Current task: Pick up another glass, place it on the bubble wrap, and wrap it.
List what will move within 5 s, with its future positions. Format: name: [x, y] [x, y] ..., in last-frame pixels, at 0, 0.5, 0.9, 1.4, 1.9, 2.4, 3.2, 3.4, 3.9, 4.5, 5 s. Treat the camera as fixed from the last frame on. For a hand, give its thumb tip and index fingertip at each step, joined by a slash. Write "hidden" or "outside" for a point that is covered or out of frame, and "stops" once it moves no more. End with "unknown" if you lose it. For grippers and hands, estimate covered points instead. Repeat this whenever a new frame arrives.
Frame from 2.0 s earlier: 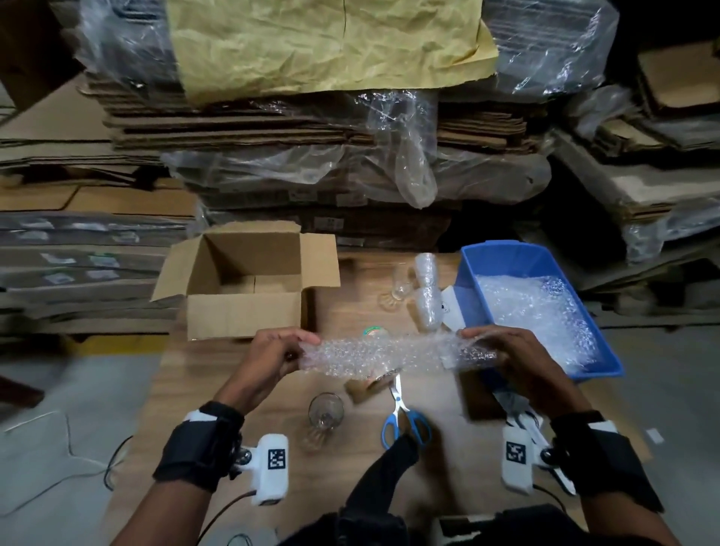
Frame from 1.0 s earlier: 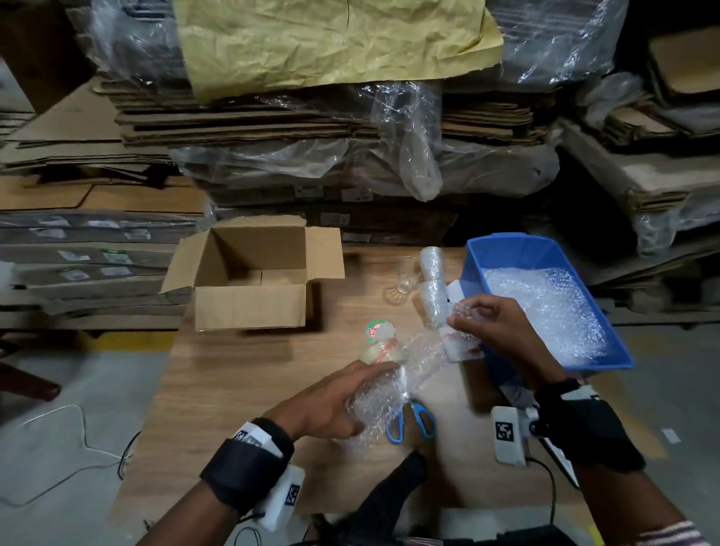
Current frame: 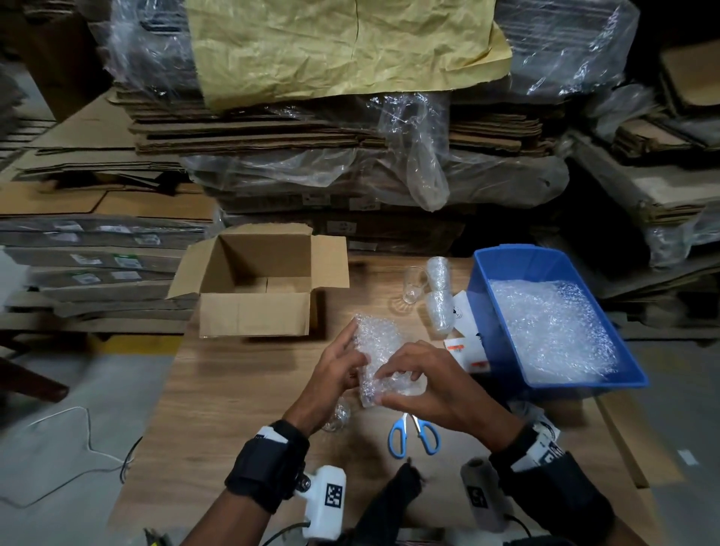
bubble wrap sheet: [380, 351] [372, 344] [375, 358] [367, 363] [360, 370] [343, 400] [326, 420] [327, 418] [325, 416] [322, 420] [335, 415]
clear drinking glass: [336, 418] [336, 418] [336, 418] [336, 418] [336, 418] [322, 415] [318, 424] [319, 422] [322, 420] [318, 422] [328, 420]
left hand: [374, 360]/[358, 320] [378, 367]/[347, 314] [359, 349]/[336, 313] [344, 363]/[336, 341] [322, 382]/[328, 371] [334, 439]/[333, 380] [334, 441]/[335, 405] [336, 442]/[336, 399] [333, 445]/[335, 399] [335, 443]/[337, 401] [340, 443]/[337, 407]
right hand: [375, 397]/[375, 378] [383, 356]/[390, 341] [389, 364]/[394, 366] [387, 363]/[387, 357] [382, 346]/[371, 356] [357, 386]/[355, 384] [328, 415]/[327, 398] [328, 429]/[320, 413] [338, 424]/[335, 430] [325, 421]/[324, 427] [339, 427]/[339, 394]

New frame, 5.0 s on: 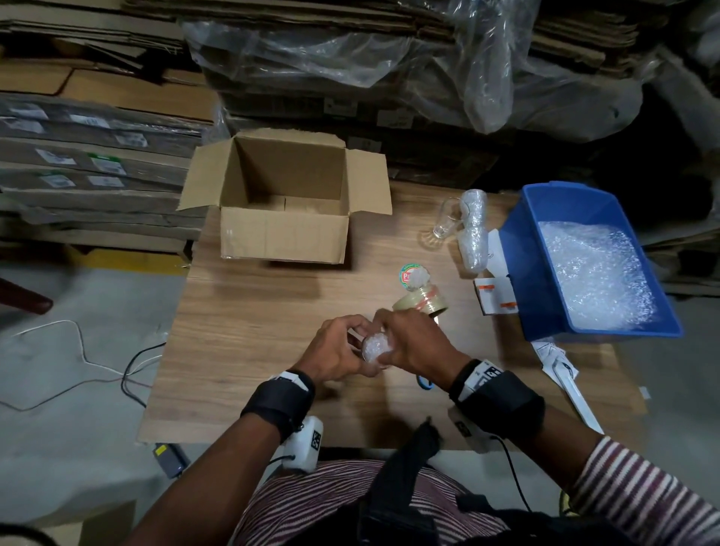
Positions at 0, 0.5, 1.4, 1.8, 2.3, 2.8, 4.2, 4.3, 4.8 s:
bubble wrap sheet: [375, 348] [372, 345] [376, 344] [381, 346] [381, 346] [380, 345] [373, 317] stops
clear drinking glass: [371, 352] [371, 349] [375, 347] [380, 348] [379, 347] [378, 346] [377, 318] stops
left hand: [382, 375]/[376, 339] [384, 373]/[375, 339] [382, 371]/[377, 338] [387, 372]/[379, 338] [388, 371]/[377, 338] [387, 370]/[375, 337] [555, 303]/[554, 281] [571, 304]/[572, 281] [574, 305]/[578, 276]
right hand: [379, 360]/[379, 327] [375, 360]/[375, 315] [374, 356]/[382, 333] [396, 356]/[398, 338] [389, 370]/[386, 345] [393, 353]/[388, 343] [582, 288]/[584, 279] [574, 299]/[583, 284] [584, 285]/[580, 284]

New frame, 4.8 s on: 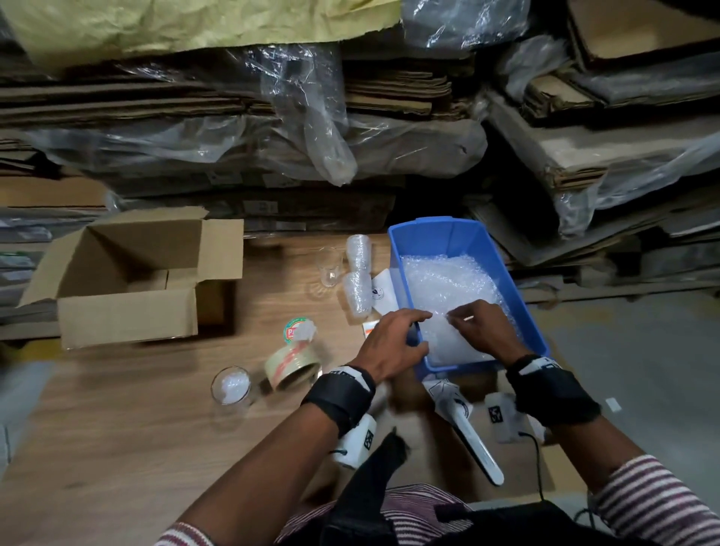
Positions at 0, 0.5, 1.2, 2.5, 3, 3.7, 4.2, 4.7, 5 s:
bubble wrap sheet: [448, 313] [457, 305] [450, 285] [421, 277] [385, 266] [384, 295] [366, 299] [309, 332] [279, 346]
left hand: [425, 343]/[429, 312] [435, 303]/[435, 289] [417, 246]/[422, 244] [396, 250]/[405, 216] [367, 237]/[365, 204] [392, 258]/[389, 241] [342, 309]/[346, 271] [280, 351]/[283, 370] [248, 376]/[258, 356]
right hand: [450, 317]/[449, 316] [471, 307]/[473, 303] [470, 346]/[468, 315] [441, 282]/[462, 216] [462, 296]/[457, 294] [423, 245]/[418, 233] [379, 297]/[379, 270] [346, 276]/[346, 269] [333, 269]/[334, 277]

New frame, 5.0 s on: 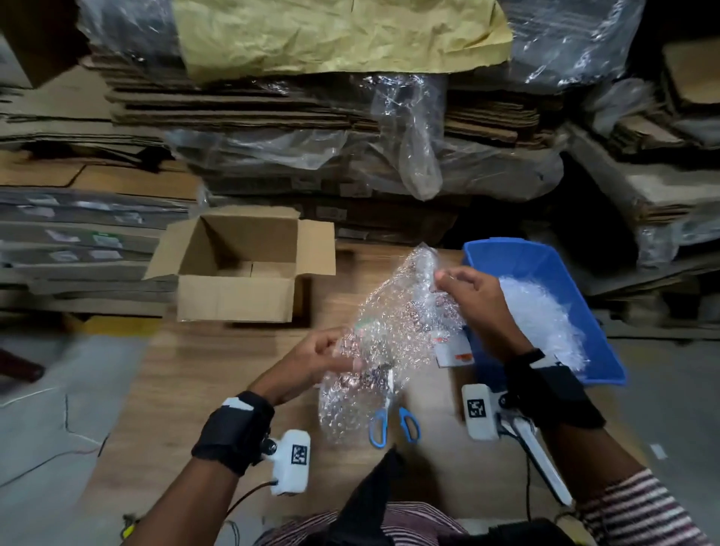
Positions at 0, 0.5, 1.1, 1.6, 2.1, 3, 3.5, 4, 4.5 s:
bubble wrap sheet: [321, 373] [321, 373] [321, 373] [320, 373] [318, 373] [285, 368] [291, 375] [272, 382] [251, 392]
clear drinking glass: [318, 375] [318, 375] [318, 375] [318, 375] [317, 374] [285, 375] [290, 380] [272, 385] [254, 397]
bubble wrap sheet: [385, 338] [320, 352] [236, 393] [225, 418] [235, 409] [222, 410] [223, 415] [218, 409] [212, 406]
left hand: [363, 360]/[364, 345] [252, 368]/[262, 362] [171, 403]/[166, 411] [164, 452]/[152, 437] [232, 429]/[232, 394] [266, 432]/[268, 380] [265, 433]/[268, 385] [258, 423]/[260, 389] [249, 419]/[251, 408]
right hand: [439, 273]/[435, 282] [390, 303]/[390, 308] [305, 336]/[306, 334] [274, 350]/[270, 355] [309, 400]/[317, 353] [264, 375]/[291, 366] [290, 396]/[298, 377] [257, 405]/[287, 373] [262, 399]/[270, 390]

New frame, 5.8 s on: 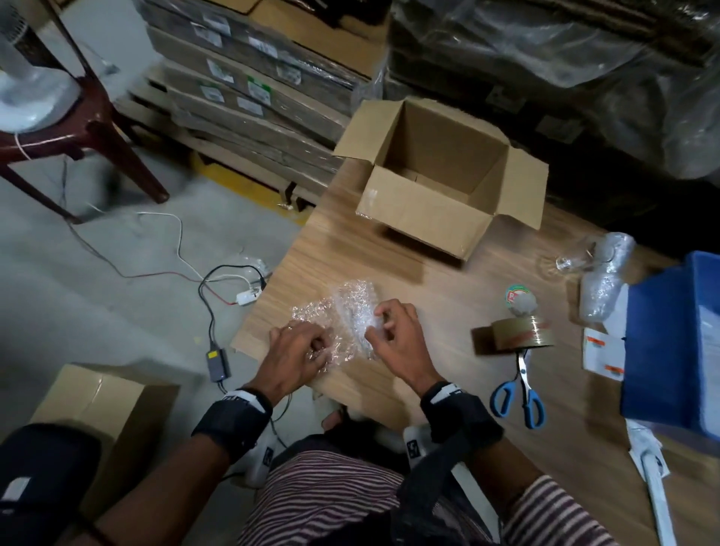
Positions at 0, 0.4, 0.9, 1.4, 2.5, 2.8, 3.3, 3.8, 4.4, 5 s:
clear drinking glass: [363, 323] [357, 325] [338, 327] [329, 329] [332, 315] [342, 304] [374, 283] [422, 286] [458, 282] [508, 303]
bubble wrap sheet: [341, 322] [337, 324] [333, 321] [323, 326] [329, 310] [341, 297] [372, 276] [426, 279] [462, 274] [518, 298]
left hand: [329, 356]/[325, 348] [324, 363]/[322, 345] [326, 366]/[315, 347] [302, 351]/[297, 327] [312, 346]/[326, 332] [331, 310]/[339, 316] [378, 296]/[379, 285] [437, 316]/[431, 282] [476, 330]/[478, 299] [517, 344]/[535, 308]
right hand: [368, 331]/[375, 317] [354, 337]/[369, 308] [315, 338]/[351, 328] [327, 335]/[343, 316] [322, 321]/[344, 318] [326, 319]/[355, 304] [361, 325]/[390, 292] [391, 335]/[415, 277] [447, 340]/[470, 293] [554, 294]/[542, 275]

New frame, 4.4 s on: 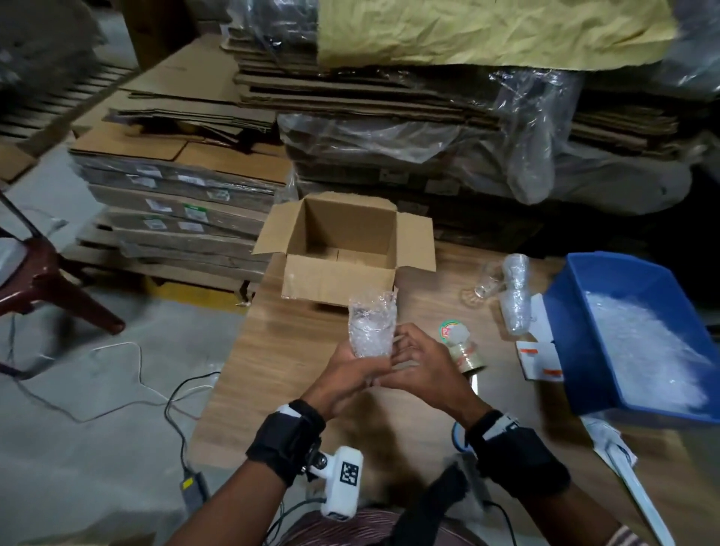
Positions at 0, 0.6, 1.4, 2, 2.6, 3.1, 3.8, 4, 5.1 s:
clear drinking glass: [371, 333] [418, 340] [439, 344] [460, 343] [479, 320] [501, 316] [482, 348] [474, 347] [470, 326]
bubble wrap sheet: [372, 325] [419, 333] [443, 341] [461, 340] [480, 316] [502, 311] [484, 342] [475, 343] [474, 323]
left hand: [394, 371]/[394, 343] [437, 373]/[440, 338] [445, 373]/[454, 337] [481, 367]/[477, 317] [487, 355]/[480, 311] [515, 358]/[500, 315] [485, 298]/[488, 322] [474, 304]/[477, 327] [469, 285]/[476, 287]
right hand: [376, 388]/[386, 340] [438, 322]/[426, 309] [455, 332]/[440, 307] [474, 324]/[471, 307] [470, 326]/[494, 288] [480, 333]/[484, 305] [463, 371]/[462, 362] [455, 367]/[465, 348] [462, 353]/[475, 349]

